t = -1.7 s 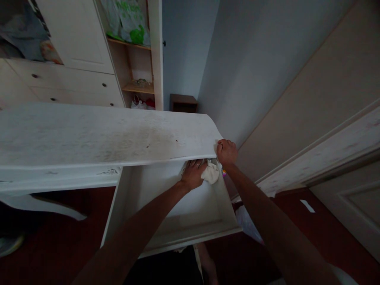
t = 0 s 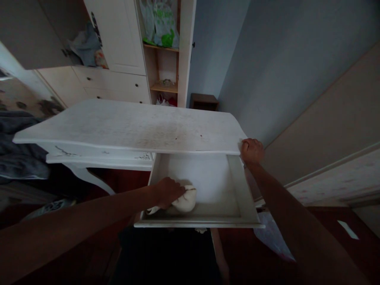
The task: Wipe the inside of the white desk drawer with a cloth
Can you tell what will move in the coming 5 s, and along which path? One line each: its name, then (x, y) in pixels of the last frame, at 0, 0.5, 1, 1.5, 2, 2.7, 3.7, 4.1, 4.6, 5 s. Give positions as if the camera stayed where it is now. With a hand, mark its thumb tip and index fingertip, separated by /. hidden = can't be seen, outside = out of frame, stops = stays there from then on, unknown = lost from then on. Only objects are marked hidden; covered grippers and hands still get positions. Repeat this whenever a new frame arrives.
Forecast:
cream cleaning cloth: (183, 199) (184, 162) (183, 159) (186, 157) (222, 159) (241, 190) (224, 192) (184, 172) (174, 189) (169, 206)
left hand: (168, 203)/(180, 193) (175, 163)/(176, 161) (174, 160)/(175, 157) (187, 158)/(182, 155) (219, 161)/(215, 154) (234, 203)/(236, 188) (214, 188)/(221, 183) (184, 167)/(188, 164) (164, 182)/(172, 182) (164, 199)/(172, 199)

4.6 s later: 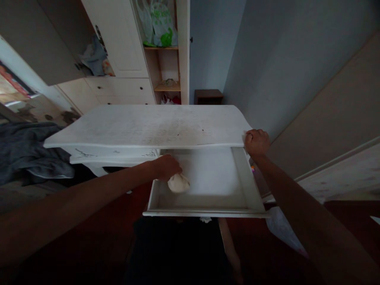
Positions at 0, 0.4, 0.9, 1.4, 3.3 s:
cream cleaning cloth: (179, 182) (174, 198) (178, 179) (168, 199) (143, 187)
left hand: (169, 175)/(176, 176) (169, 192)/(177, 192) (177, 170)/(178, 174) (165, 185)/(172, 189) (149, 200)/(151, 196)

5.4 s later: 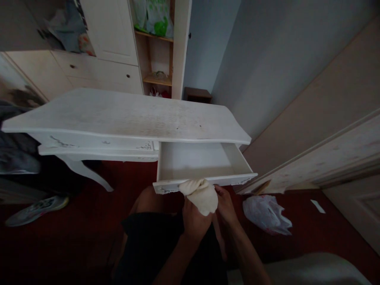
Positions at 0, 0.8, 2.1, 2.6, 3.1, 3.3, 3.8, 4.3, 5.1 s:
cream cleaning cloth: hidden (209, 196) hidden (245, 151) (247, 194) (249, 198) (238, 201) (239, 178) (200, 119)
white desk drawer: (203, 165) (201, 166) (194, 167) (193, 167) (191, 168) (191, 164) (199, 151) stops
right hand: (208, 186)/(205, 194) (217, 201)/(205, 193) unknown

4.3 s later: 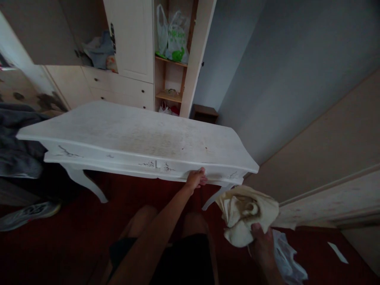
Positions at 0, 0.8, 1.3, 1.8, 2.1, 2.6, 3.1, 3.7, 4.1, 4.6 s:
cream cleaning cloth: (246, 214) (208, 141) (216, 143) stops
white desk drawer: (203, 173) (201, 171) (201, 171) (201, 171) (201, 171) (201, 171) (201, 171) (203, 176) (205, 196) (202, 202)
left hand: (204, 167)/(207, 176) (178, 137)/(175, 141) (161, 131)/(162, 134) (160, 131)/(161, 134) (160, 131)/(161, 134) (158, 132)/(160, 135) (163, 137)/(162, 139) stops
right hand: (252, 219)/(250, 208) (208, 146)/(211, 138) (243, 142)/(240, 150) (241, 145)/(239, 150) (242, 144)/(240, 150) (255, 148)/(251, 153) (200, 174)/(198, 179) (202, 181)/(199, 191) (205, 225)/(199, 237) (199, 238)/(194, 249)

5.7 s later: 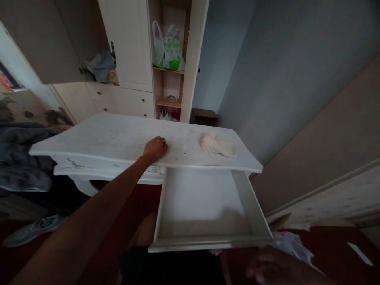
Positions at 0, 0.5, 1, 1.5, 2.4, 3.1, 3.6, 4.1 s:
cream cleaning cloth: (216, 146) (216, 146) (220, 147) (226, 176) (217, 174) (230, 199) (210, 187) (208, 179)
left hand: (165, 144)/(164, 146) (191, 145)/(190, 136) (213, 151)/(213, 140) (213, 177)/(213, 168) (231, 175)/(233, 169) (236, 221)/(240, 219) (221, 179)/(218, 177) (226, 177)/(222, 172)
right hand: (252, 271)/(246, 275) (245, 151)/(241, 153) (242, 153)/(239, 154) (248, 153)/(245, 156) (265, 226)/(253, 217) (260, 231)/(255, 228) (261, 231)/(257, 227) (260, 230)/(252, 223)

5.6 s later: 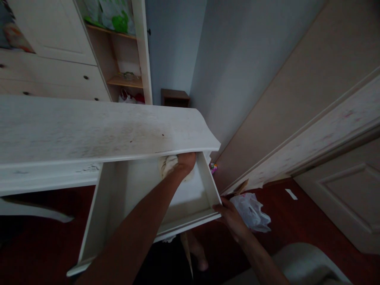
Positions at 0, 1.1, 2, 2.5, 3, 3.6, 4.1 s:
cream cleaning cloth: (172, 166) (160, 193) (144, 207) (147, 173) (144, 189) (138, 214) (150, 212)
left hand: (193, 153)/(194, 152) (185, 215)/(193, 217) (141, 209)/(153, 189) (142, 169)/(143, 166) unknown

